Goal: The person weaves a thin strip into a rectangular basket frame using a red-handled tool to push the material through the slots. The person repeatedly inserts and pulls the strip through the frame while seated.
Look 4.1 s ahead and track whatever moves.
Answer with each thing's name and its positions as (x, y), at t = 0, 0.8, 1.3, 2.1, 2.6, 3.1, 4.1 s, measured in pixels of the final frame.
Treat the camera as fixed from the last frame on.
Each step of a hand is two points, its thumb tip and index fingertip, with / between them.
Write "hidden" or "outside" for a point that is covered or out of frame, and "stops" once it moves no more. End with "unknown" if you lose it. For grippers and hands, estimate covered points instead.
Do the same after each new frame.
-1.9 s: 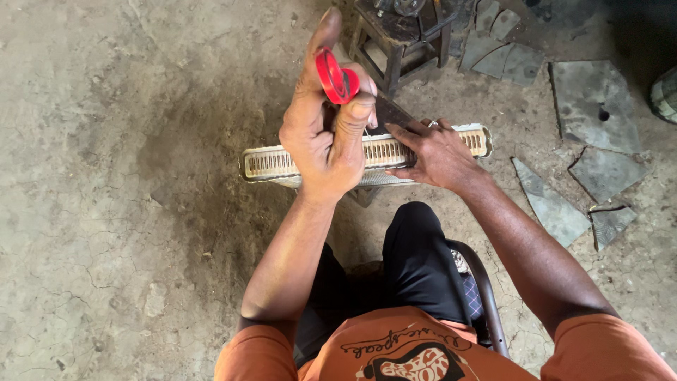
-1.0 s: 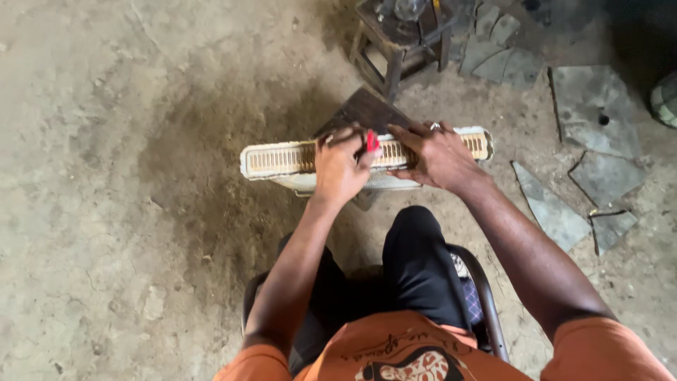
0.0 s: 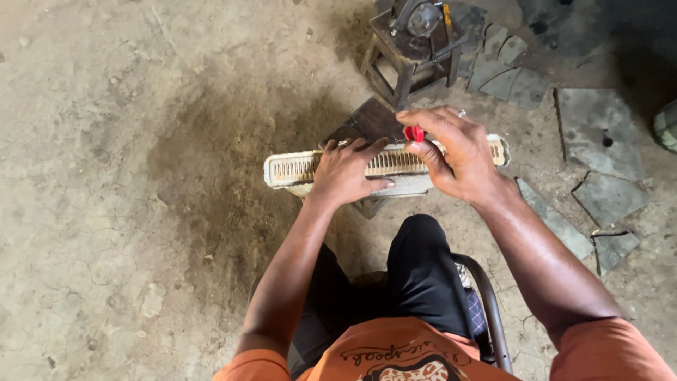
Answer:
thin metal rod with red ring handle: (414, 133) (413, 142) (399, 160) (399, 156) (426, 129) (418, 142) (489, 40)
right hand: (409, 145)/(409, 114) (408, 155)/(405, 128) (402, 167)/(392, 148) (396, 158)/(388, 145) (422, 139)/(423, 107) (415, 153)/(417, 122) (491, 58)/outside

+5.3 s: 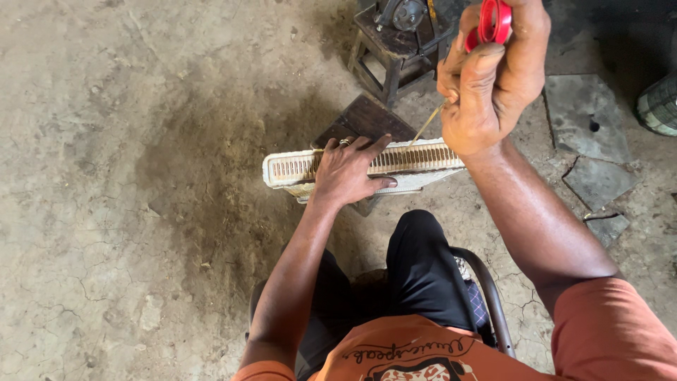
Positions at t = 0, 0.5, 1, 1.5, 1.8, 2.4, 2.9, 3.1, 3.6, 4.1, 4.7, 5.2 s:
thin metal rod with red ring handle: (487, 30) (477, 35) (410, 143) (395, 159) (388, 159) (409, 141) (387, 157) (386, 147) (393, 161) (403, 142) (390, 164) (404, 150)
left hand: (394, 190)/(386, 135) (394, 190)/(388, 135) (393, 190)/(387, 137) (393, 189)/(383, 142) (390, 188)/(381, 134) (419, 157)/(417, 122) (395, 166)/(391, 141) (397, 160)/(386, 126) (398, 170)/(395, 147) (415, 157)/(404, 120) (400, 170)/(393, 148) (416, 162)/(405, 128)
right hand: (487, 57)/outside (476, 64)/outside (404, 155)/(403, 130) (393, 183)/(393, 137) (400, 186)/(396, 138) (399, 184)/(397, 146) (402, 184)/(396, 139) (402, 187)/(397, 141) (403, 187)/(398, 144) (405, 193)/(398, 149) stops

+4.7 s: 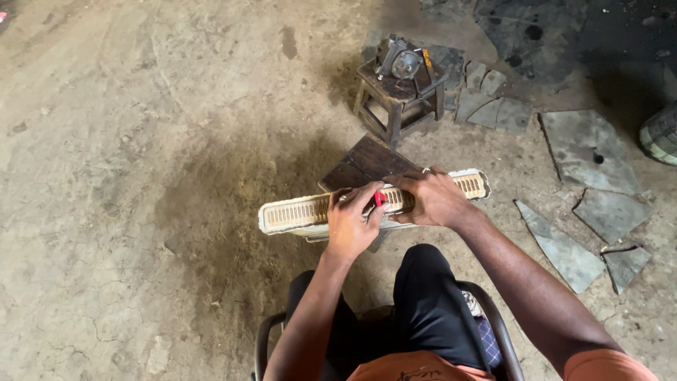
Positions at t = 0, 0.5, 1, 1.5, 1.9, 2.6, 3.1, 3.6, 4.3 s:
thin metal rod with red ring handle: (379, 199) (385, 187) (379, 199) (380, 184) (382, 194) (385, 191) (397, 181) (393, 184) (388, 193)
left hand: (388, 204)/(380, 183) (398, 198)/(384, 166) (387, 206)/(381, 183) (395, 193)/(379, 164) (394, 202)/(387, 174) (378, 214)/(369, 177) stops
right hand: (395, 223)/(388, 180) (396, 225)/(388, 183) (394, 222)/(388, 181) (397, 226)/(390, 184) (396, 220)/(390, 177) (383, 211)/(375, 175) (392, 189)/(387, 166) (383, 193)/(381, 170) (385, 204)/(379, 182)

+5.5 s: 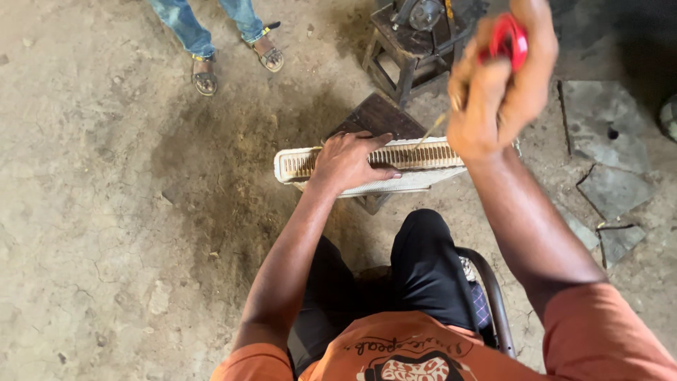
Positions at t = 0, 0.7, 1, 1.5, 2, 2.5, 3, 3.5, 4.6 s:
thin metal rod with red ring handle: (504, 44) (510, 21) (511, 19) (516, 17) (514, 16) (518, 15) (505, 21) (504, 51) (399, 152)
right hand: (494, 57)/(513, 7) (500, 31)/outside (507, 27)/outside (513, 30)/outside (510, 32)/outside (513, 30)/outside (496, 44)/outside (491, 72)/(509, 15) (406, 185)/(409, 128)

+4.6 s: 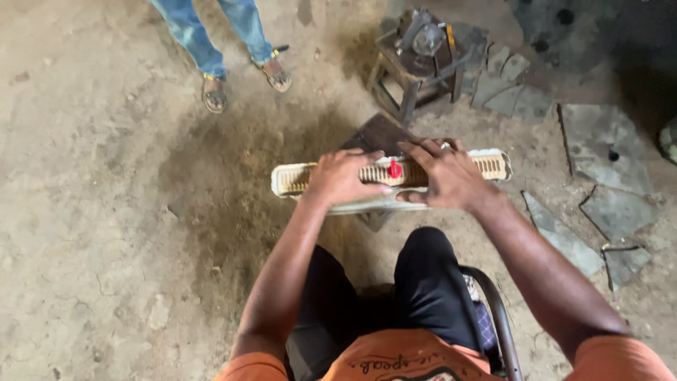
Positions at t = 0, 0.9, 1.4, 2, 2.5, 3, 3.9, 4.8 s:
thin metal rod with red ring handle: (395, 169) (396, 155) (386, 166) (387, 160) (385, 148) (396, 158) (358, 76) (357, 82)
left hand: (386, 196)/(380, 156) (406, 169)/(402, 137) (393, 177)/(389, 151) (396, 172)/(391, 146) (396, 163)/(384, 131) (404, 170)/(400, 144) (374, 98)/(353, 49) (376, 104)/(348, 47)

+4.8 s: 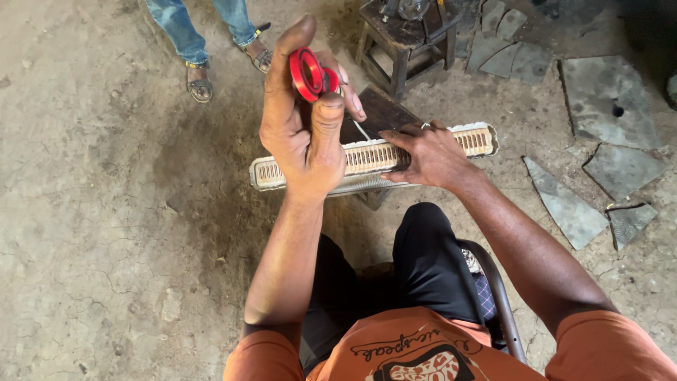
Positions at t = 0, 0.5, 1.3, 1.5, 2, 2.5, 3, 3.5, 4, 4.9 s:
thin metal rod with red ring handle: (316, 77) (316, 77) (327, 77) (319, 78) (364, 89) (376, 140) (366, 139) (381, 141) (371, 148) (364, 137)
left hand: (337, 100)/(303, 38) (339, 101)/(302, 34) (349, 105)/(314, 29) (342, 104)/(307, 34) (381, 106)/(364, 55) (384, 151)/(380, 123) (379, 147)/(368, 115) (392, 152)/(385, 124) (386, 157)/(376, 137) (382, 147)/(371, 124)

